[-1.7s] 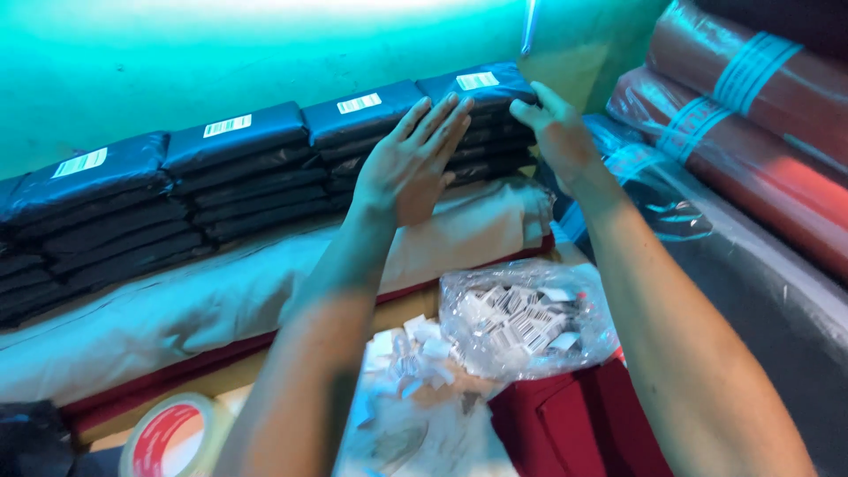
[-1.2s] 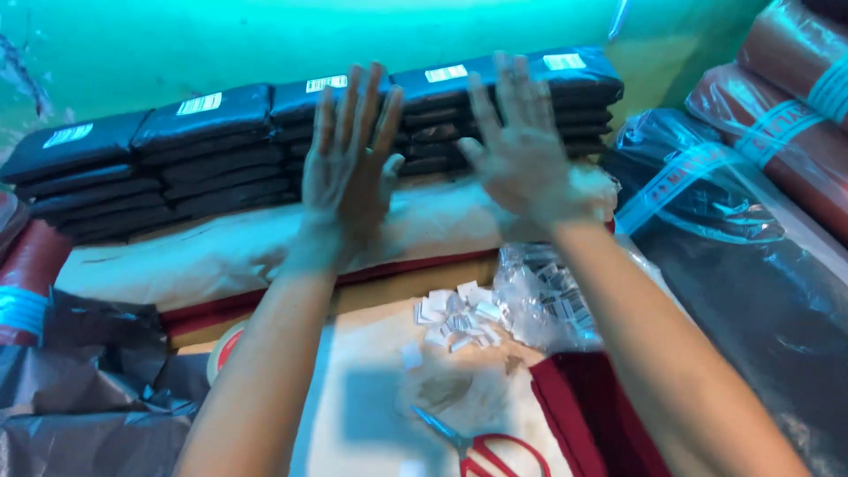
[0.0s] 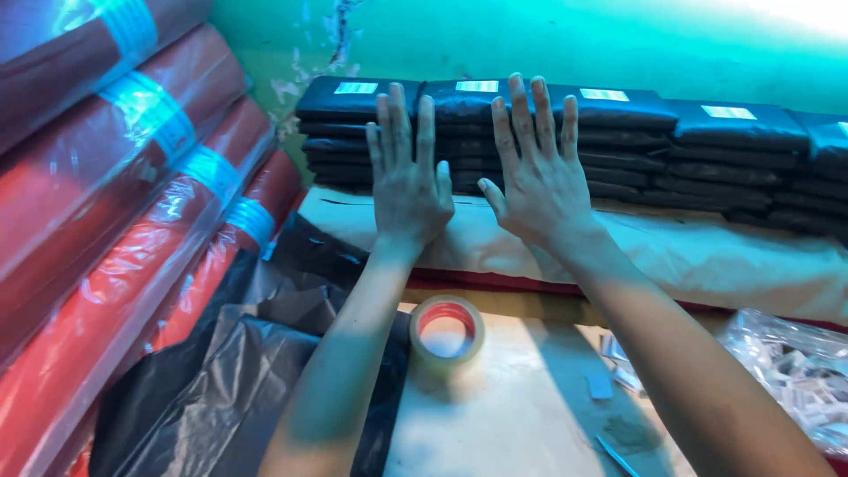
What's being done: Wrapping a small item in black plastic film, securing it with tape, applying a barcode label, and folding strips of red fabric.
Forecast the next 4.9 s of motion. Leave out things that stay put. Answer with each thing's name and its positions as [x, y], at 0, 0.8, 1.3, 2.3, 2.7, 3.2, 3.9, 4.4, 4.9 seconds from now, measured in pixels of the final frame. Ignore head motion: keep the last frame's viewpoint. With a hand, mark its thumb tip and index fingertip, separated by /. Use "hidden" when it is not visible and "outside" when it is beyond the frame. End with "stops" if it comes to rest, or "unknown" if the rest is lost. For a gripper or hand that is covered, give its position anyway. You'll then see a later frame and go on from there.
clear tape roll with red core: hidden hidden outside outside outside outside [505, 369] [446, 329] [442, 322]
red-handled scissors: [625, 466] [625, 466] [625, 466] [625, 466] [625, 466] [625, 466] [625, 466] [625, 466] outside
left hand: [446, 169]/[426, 105] [388, 180]/[355, 123] [409, 276]/[405, 209] outside outside outside outside/[472, 468] outside outside
right hand: [477, 187]/[496, 100] [393, 193]/[373, 133] [412, 286]/[377, 226] outside outside outside [497, 444]/[490, 422] [467, 396]/[450, 367] outside

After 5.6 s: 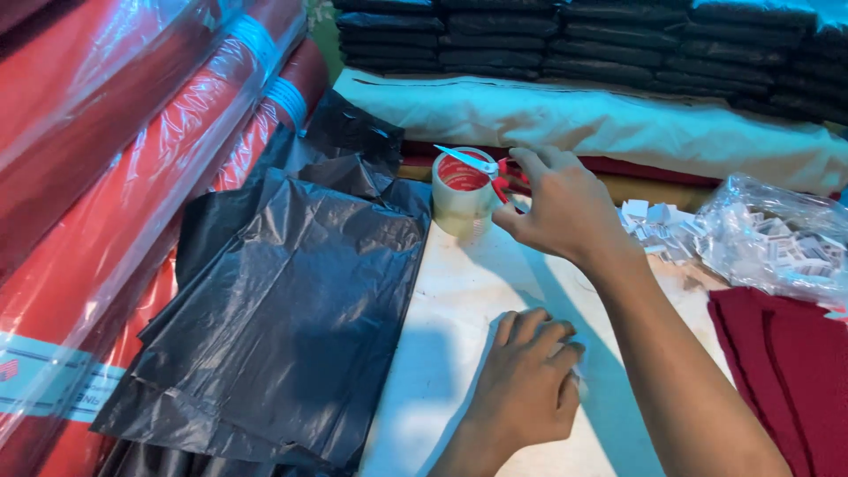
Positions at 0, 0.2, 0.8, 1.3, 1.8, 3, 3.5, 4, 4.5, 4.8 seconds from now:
red-handled scissors: [501, 172] [470, 168] stops
small white label: [583, 356] [582, 358] [579, 366] [592, 362] [589, 361] [589, 368] [596, 366] [660, 253] hidden hidden
left hand: [573, 383]/[576, 353] [568, 383]/[567, 359] [564, 351]/[572, 342] [578, 368]/[574, 337] [578, 366]/[573, 345] [577, 366]/[575, 350] [580, 371]/[587, 346] [596, 381]/[607, 362] [578, 371]/[593, 369] [543, 373]/[553, 365]
right hand: [500, 213]/[514, 152] [465, 196]/[476, 141] [592, 361]/[576, 337] [592, 377]/[592, 375] [591, 371]/[582, 359] [587, 374]/[582, 365] [597, 374]/[589, 368] [632, 279]/[628, 269] [598, 333]/[585, 311] [546, 417]/[541, 415]

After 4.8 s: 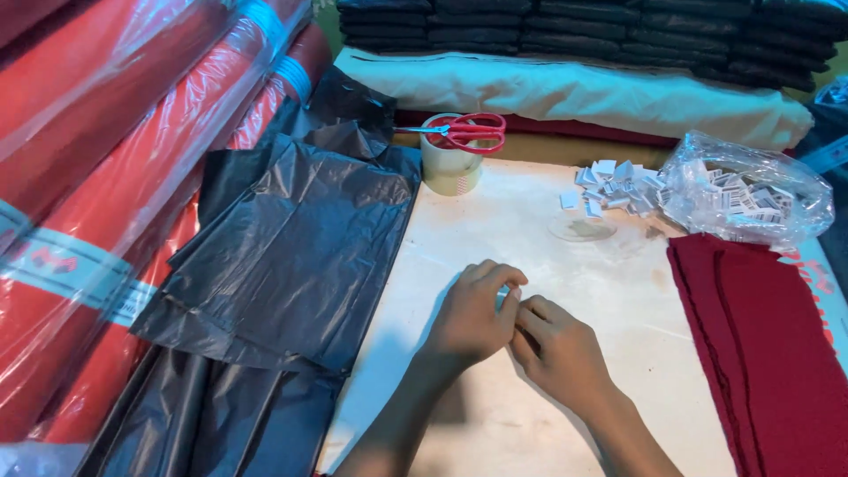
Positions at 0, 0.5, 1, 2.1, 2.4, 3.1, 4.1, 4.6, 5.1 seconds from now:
dark red fabric strip: [768, 358] [768, 358] [829, 423] [677, 370] [562, 367] [545, 345] [537, 346] stops
left hand: [512, 290]/[521, 285] [596, 356]/[601, 345] [740, 265]/[727, 248] [576, 216]/[573, 204] [501, 222]/[486, 209] [519, 213]/[523, 184] [519, 229]/[530, 203] [552, 255]/[551, 224] [530, 272]/[531, 245]
right hand: [517, 333]/[514, 333] [633, 395]/[624, 371] [735, 427]/[765, 400] [710, 474]/[712, 429] [622, 416]/[606, 376] [566, 445]/[570, 388] [574, 428]/[563, 370] [522, 351]/[543, 293] outside/[537, 434]

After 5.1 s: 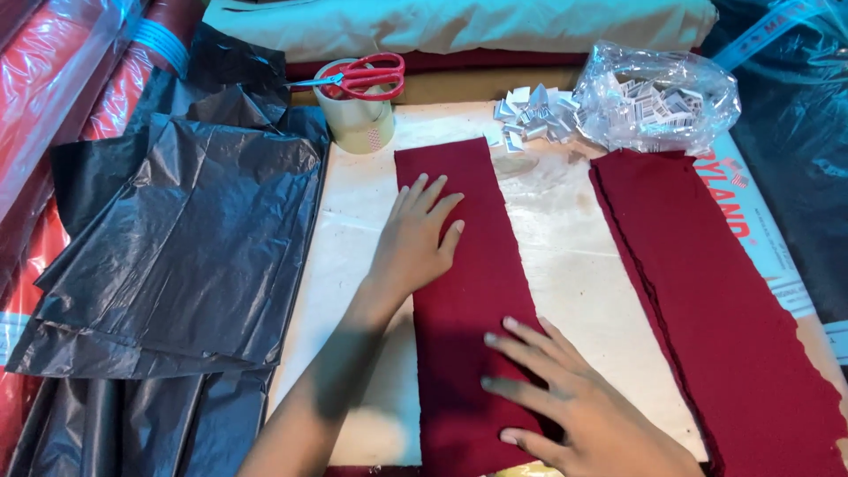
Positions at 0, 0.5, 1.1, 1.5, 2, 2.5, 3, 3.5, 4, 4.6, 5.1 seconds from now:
dark red fabric strip: [469, 291] [473, 293] [469, 275] [468, 280] [463, 269] [460, 257] [460, 259] [463, 256] [465, 264] [464, 274] [463, 284]
left hand: [460, 220]/[459, 191] [451, 153]/[443, 144] [448, 122]/[448, 115] [428, 143]/[432, 145] [431, 135]/[425, 122] [431, 119]/[426, 108] [433, 119]/[435, 110] [422, 120]/[426, 125] [441, 151]/[429, 138] [421, 156]/[427, 119] [434, 160]/[435, 144]
right hand: [497, 429]/[479, 382] [492, 428]/[491, 429] [513, 290]/[505, 282] [493, 163]/[491, 143] [486, 134]/[482, 134] [487, 116]/[483, 126] [487, 117]/[480, 120] [475, 133]/[475, 142] [473, 150]/[482, 142] [473, 302]/[463, 288] [458, 410]/[463, 396]

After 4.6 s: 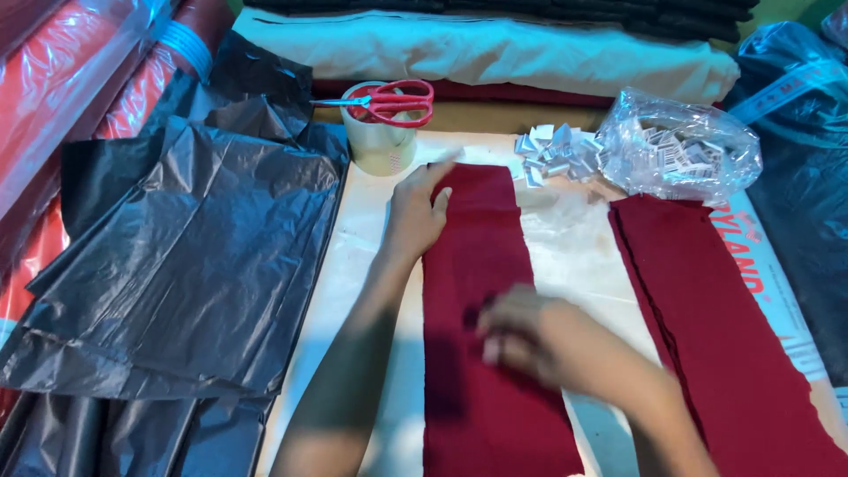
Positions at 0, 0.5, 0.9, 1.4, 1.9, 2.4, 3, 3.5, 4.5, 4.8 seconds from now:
dark red fabric strip: [482, 311] [483, 324] [484, 323] [483, 325] [484, 325] [487, 328] [489, 332] [490, 333] [491, 332] [491, 321]
left hand: [445, 187]/[455, 150] [457, 191]/[457, 175] [452, 194]/[456, 175] [470, 200]/[463, 178] [512, 213]/[499, 172] [528, 230]/[513, 183] [534, 218]/[511, 171] [532, 229]/[514, 180] outside [475, 476]/[474, 454]
right hand: [496, 347]/[485, 329] [474, 463]/[480, 448] outside outside/[468, 433] outside/[452, 465] outside/[479, 413] outside/[483, 414] outside/[483, 414] outside/[529, 470] outside/[533, 459]

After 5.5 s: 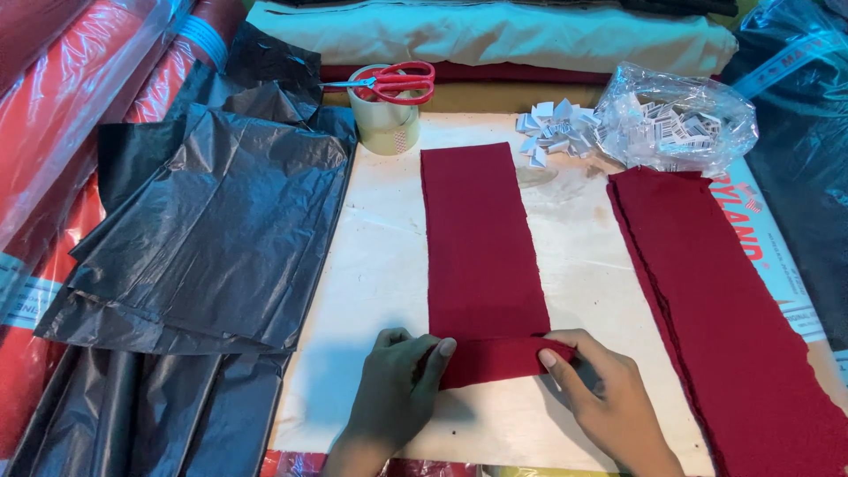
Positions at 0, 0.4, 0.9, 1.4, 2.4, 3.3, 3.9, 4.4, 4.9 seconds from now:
dark red fabric strip: [482, 268] [482, 268] [484, 263] [482, 266] [478, 254] stops
left hand: [452, 351]/[447, 365] [454, 357]/[455, 334] [502, 420]/[502, 364] [457, 403]/[453, 341] [452, 314]/[453, 300] [488, 372]/[466, 304] [445, 295]/[441, 283] [440, 298]/[439, 280] [498, 362]/[475, 288]
right hand: [547, 360]/[542, 353] [540, 363]/[537, 333] [482, 419]/[485, 343] [531, 391]/[530, 334] [535, 319]/[544, 304] [500, 351]/[500, 290] [552, 327]/[551, 289] [524, 343]/[516, 299] [510, 364]/[499, 295]

